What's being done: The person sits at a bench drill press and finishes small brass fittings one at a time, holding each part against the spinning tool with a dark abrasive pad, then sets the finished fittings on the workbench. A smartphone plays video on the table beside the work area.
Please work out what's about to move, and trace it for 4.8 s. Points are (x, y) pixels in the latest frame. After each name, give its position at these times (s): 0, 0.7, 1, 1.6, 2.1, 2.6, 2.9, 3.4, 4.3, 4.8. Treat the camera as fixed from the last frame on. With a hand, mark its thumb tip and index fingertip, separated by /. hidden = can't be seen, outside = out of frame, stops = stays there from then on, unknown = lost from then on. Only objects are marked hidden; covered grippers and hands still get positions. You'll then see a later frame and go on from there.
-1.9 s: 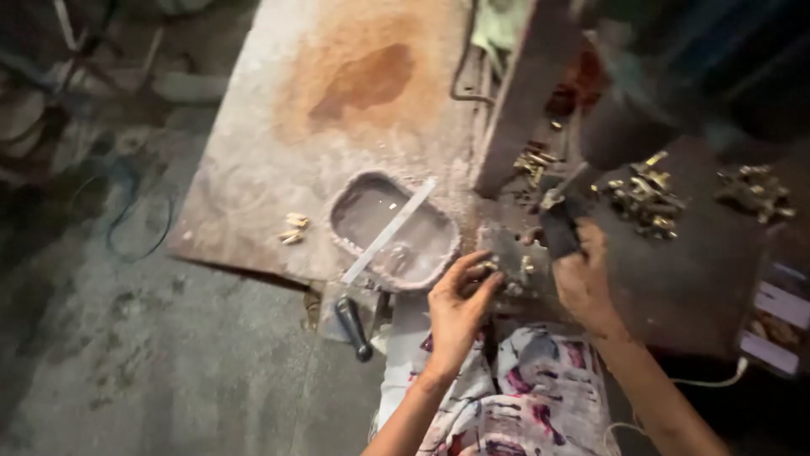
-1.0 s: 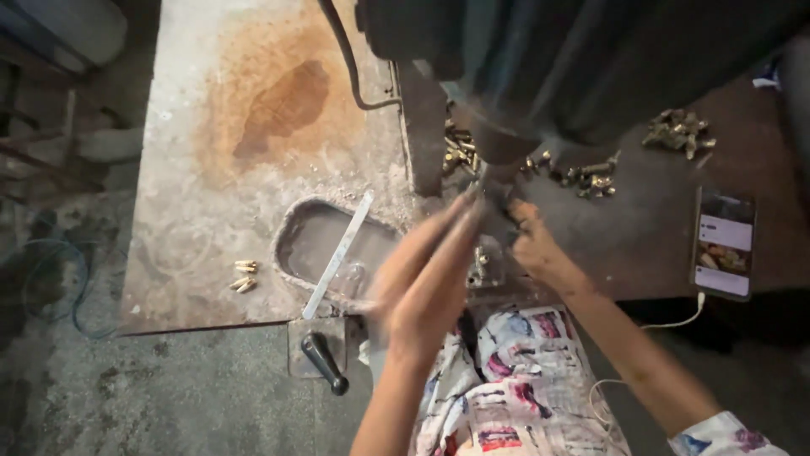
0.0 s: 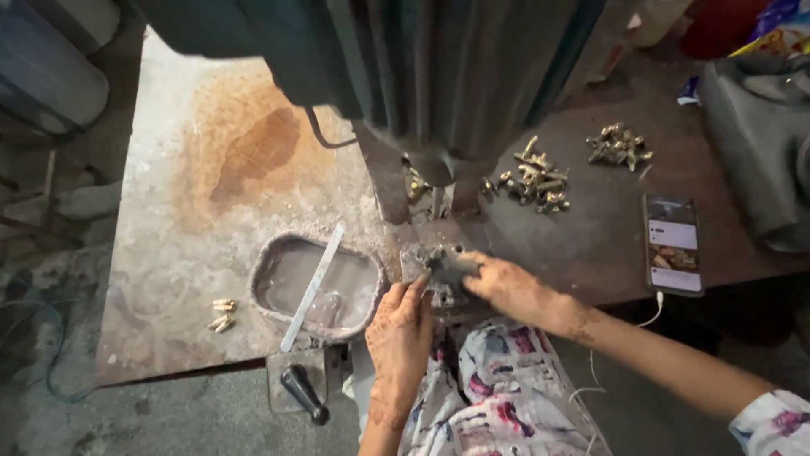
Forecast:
dark abrasive pad: (453, 271) (455, 245) (456, 242) (453, 224) (453, 212) (457, 223) (461, 235) (457, 247) (459, 243) (461, 240)
brass fitting: (447, 256) (442, 218) (430, 234) (425, 211) (426, 212) (430, 214) (444, 213) (444, 226) stops
brass fitting: hidden hidden hidden (508, 274) (452, 277) (450, 269) stops
left hand: (427, 299)/(425, 277) (424, 246)/(400, 223) (519, 278)/(515, 262) (497, 268)/(492, 254) (465, 305)/(478, 267) (509, 300)/(515, 285) (372, 295)/(374, 282) (366, 292)/(368, 284) (438, 301)/(430, 294) (426, 269)/(429, 249)
right hand: (476, 289)/(463, 281) (469, 255)/(459, 232) (482, 252)/(472, 221) (476, 231)/(462, 205) (478, 227)/(458, 201) (476, 234)/(450, 207) (473, 260)/(473, 234) (456, 262)/(452, 237) (449, 252)/(436, 239) (472, 259)/(470, 231)

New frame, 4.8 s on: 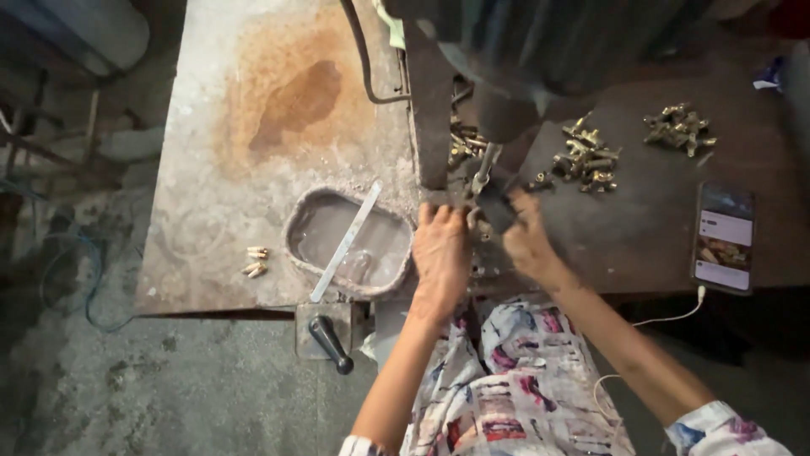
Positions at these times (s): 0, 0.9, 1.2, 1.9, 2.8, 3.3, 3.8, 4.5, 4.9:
dark abrasive pad: (495, 205) (493, 200) (493, 205) (499, 210) (524, 209) (494, 205) (482, 211) (489, 173) (502, 176)
brass fitting: (483, 231) (483, 231) (483, 231) (483, 231) (483, 231) (482, 170) (458, 195) (460, 175) (471, 173)
brass fitting: (540, 182) (540, 182) (540, 182) (540, 182) (540, 182) (540, 182) hidden hidden (537, 225)
left hand: (458, 231)/(464, 211) (445, 263)/(434, 240) (442, 248)/(426, 222) (448, 192)/(421, 179) (446, 233)/(445, 210) (481, 188)/(472, 159) (544, 188)/(543, 163) (519, 271)/(536, 237) (522, 256)/(537, 232)
right hand: (504, 226)/(506, 198) (490, 215)/(476, 202) (498, 225)/(487, 202) (489, 208)/(482, 191) (535, 228)/(524, 225) (488, 209)/(481, 182) (499, 239)/(509, 198) (498, 189)/(481, 165) (504, 187)/(481, 168)

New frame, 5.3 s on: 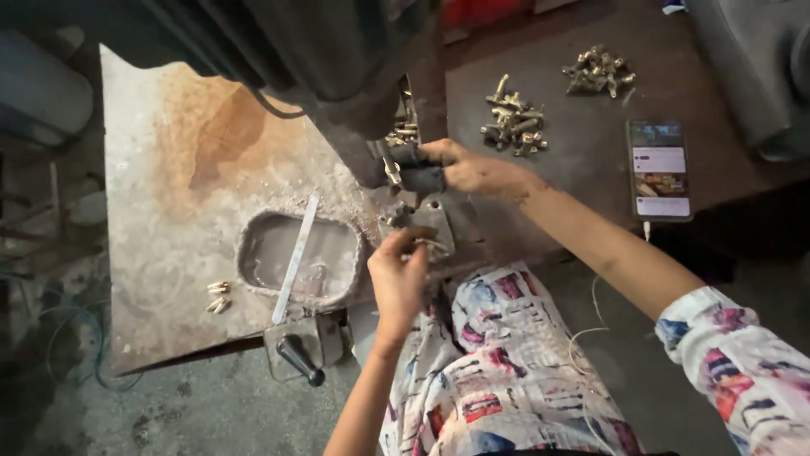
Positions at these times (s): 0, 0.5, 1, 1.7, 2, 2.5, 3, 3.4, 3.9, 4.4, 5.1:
dark abrasive pad: (416, 170) (420, 171) (416, 171) (420, 172) (416, 176) (411, 188) (415, 189) (414, 185) (420, 179) (417, 190) (423, 198)
brass fitting: (392, 171) (395, 172) (392, 173) (396, 171) (393, 171) (399, 166) (407, 164) (409, 160) (411, 156) (395, 177) (373, 181)
brass fitting: (430, 244) (444, 235) (427, 240) (427, 252) (401, 235) (503, 208) (590, 184) stops
left hand: (420, 247)/(429, 232) (426, 258)/(444, 228) (421, 252)/(431, 221) (422, 258)/(426, 242) (413, 242)/(404, 225) (496, 233)/(493, 214) (506, 144)/(510, 111) (500, 149)/(497, 137) (439, 239)/(433, 222) (480, 192)/(486, 183) (334, 271)/(336, 259)
right hand: (424, 183)/(409, 162) (429, 185)/(410, 164) (426, 181)/(412, 157) (419, 186)/(397, 176) (428, 187)/(414, 159) (432, 205)/(419, 174) (430, 209)/(421, 178) (433, 205)/(423, 185) (437, 197)/(422, 172) (435, 203)/(425, 173) (424, 211)/(413, 198)

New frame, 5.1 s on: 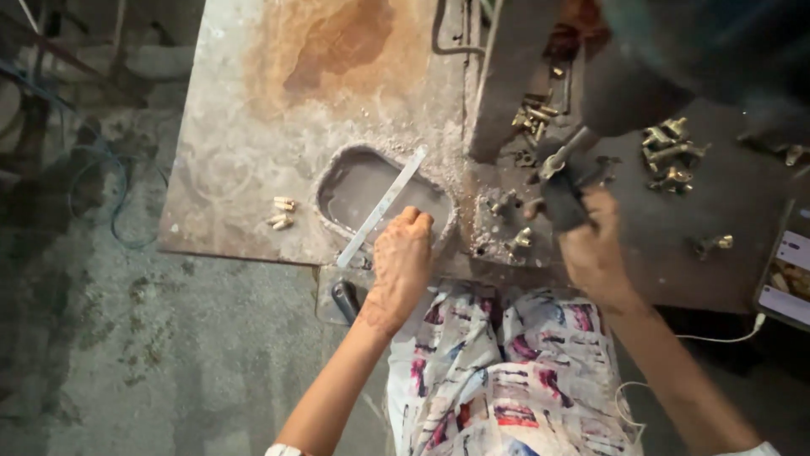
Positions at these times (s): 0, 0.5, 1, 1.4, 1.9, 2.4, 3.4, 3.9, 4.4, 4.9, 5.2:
dark abrasive pad: (562, 198) (555, 195) (555, 196) (557, 196) (550, 193) (552, 196) (605, 334) (573, 276) (538, 213) (538, 200) (516, 212)
brass fitting: (552, 166) (544, 163) (541, 166) (545, 166) (537, 165) (535, 166) hidden hidden hidden hidden hidden
brass fitting: (520, 241) (520, 241) (520, 241) (520, 241) (520, 241) (520, 241) (520, 241) (520, 215) (519, 188) (513, 171) (512, 168)
left hand: (420, 235)/(426, 222) (421, 223)/(423, 215) (491, 277)/(488, 263) (497, 255)/(495, 240) (500, 230)/(495, 207) (496, 225)/(480, 191) (558, 310)/(559, 296) (571, 262)/(575, 235) (540, 204)/(529, 176) (551, 261)/(566, 233) (595, 248)/(603, 233)
right hand: (555, 212)/(552, 194) (542, 209)/(542, 192) (542, 198)/(533, 183) (548, 204)/(539, 172) (552, 206)/(543, 176) (553, 208)/(540, 178) (624, 353)/(596, 324) (550, 267)/(533, 250) (535, 225)/(528, 200) (554, 217)/(569, 182) (543, 211)/(554, 181)

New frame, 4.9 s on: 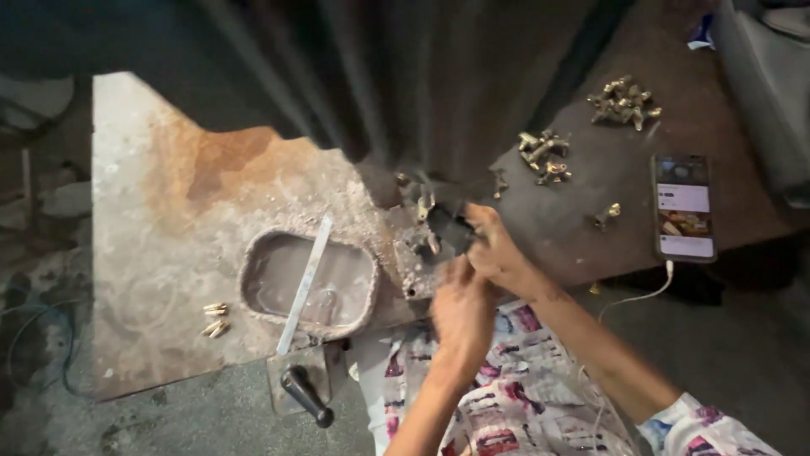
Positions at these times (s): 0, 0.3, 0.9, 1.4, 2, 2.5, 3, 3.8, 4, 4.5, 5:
dark abrasive pad: (449, 229) (439, 244) (444, 200) (446, 193) (450, 213) (449, 227) (453, 220) (448, 216) (441, 221) (442, 229) (444, 226)
brass fitting: (424, 208) (421, 207) (413, 206) (417, 195) (427, 189) (437, 202) (435, 196) (429, 193) (426, 196) (426, 205) (427, 204)
brass fitting: hidden hidden (462, 260) (430, 263) stops
left hand: (475, 284)/(478, 255) (514, 256)/(517, 240) (462, 293)/(476, 261) (482, 245)/(477, 224) (332, 316)/(334, 298) (359, 289)/(356, 284) (387, 305)/(389, 293) (412, 260)/(408, 243) (415, 258)/(416, 240) (405, 293)/(393, 273) (402, 295)/(386, 273)
right hand: (469, 240)/(469, 206) (463, 235)/(462, 206) (464, 211)/(441, 185) (455, 213)/(431, 190) (455, 238)/(450, 214) (456, 235)/(446, 218) (461, 236)/(458, 219) (457, 231)/(453, 207) (450, 229)/(439, 203) (440, 233)/(421, 216) (442, 234)/(425, 219)

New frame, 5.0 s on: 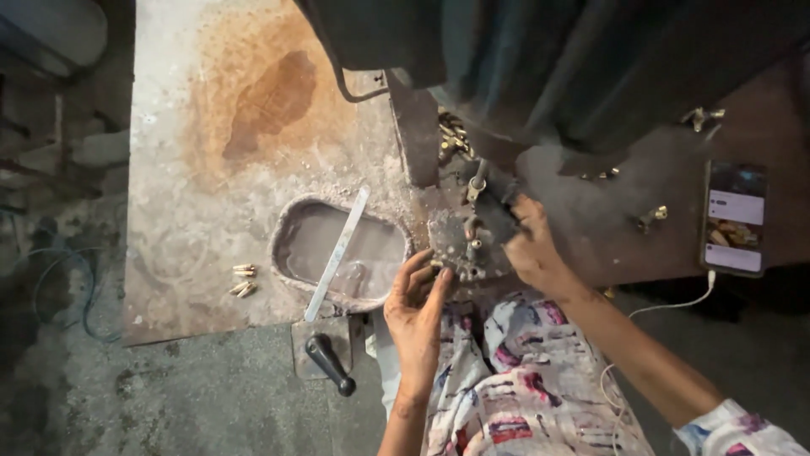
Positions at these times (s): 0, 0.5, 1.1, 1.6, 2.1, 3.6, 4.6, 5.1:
dark abrasive pad: (495, 213) (496, 240) (597, 149) (500, 219) (487, 221) (492, 182) (505, 206) (499, 207)
brass fitting: (476, 187) (471, 224) hidden hidden hidden hidden hidden hidden
brass fitting: (473, 248) (473, 248) (473, 248) (479, 196) (462, 207) (465, 178) (484, 181) (479, 183)
left hand: (445, 278)/(428, 254) (468, 243)/(478, 217) (448, 255)/(443, 228) (485, 226)/(472, 195) (544, 275)/(552, 249) (523, 241)/(523, 224) (385, 265)/(387, 253) (453, 280)/(447, 269)
right hand: (491, 221)/(476, 203) (498, 241)/(487, 213) (602, 184)/(579, 160) (494, 229)/(478, 201) (510, 220)/(504, 189) (497, 201)/(473, 181) (505, 229)/(502, 192) (504, 223)/(499, 190)

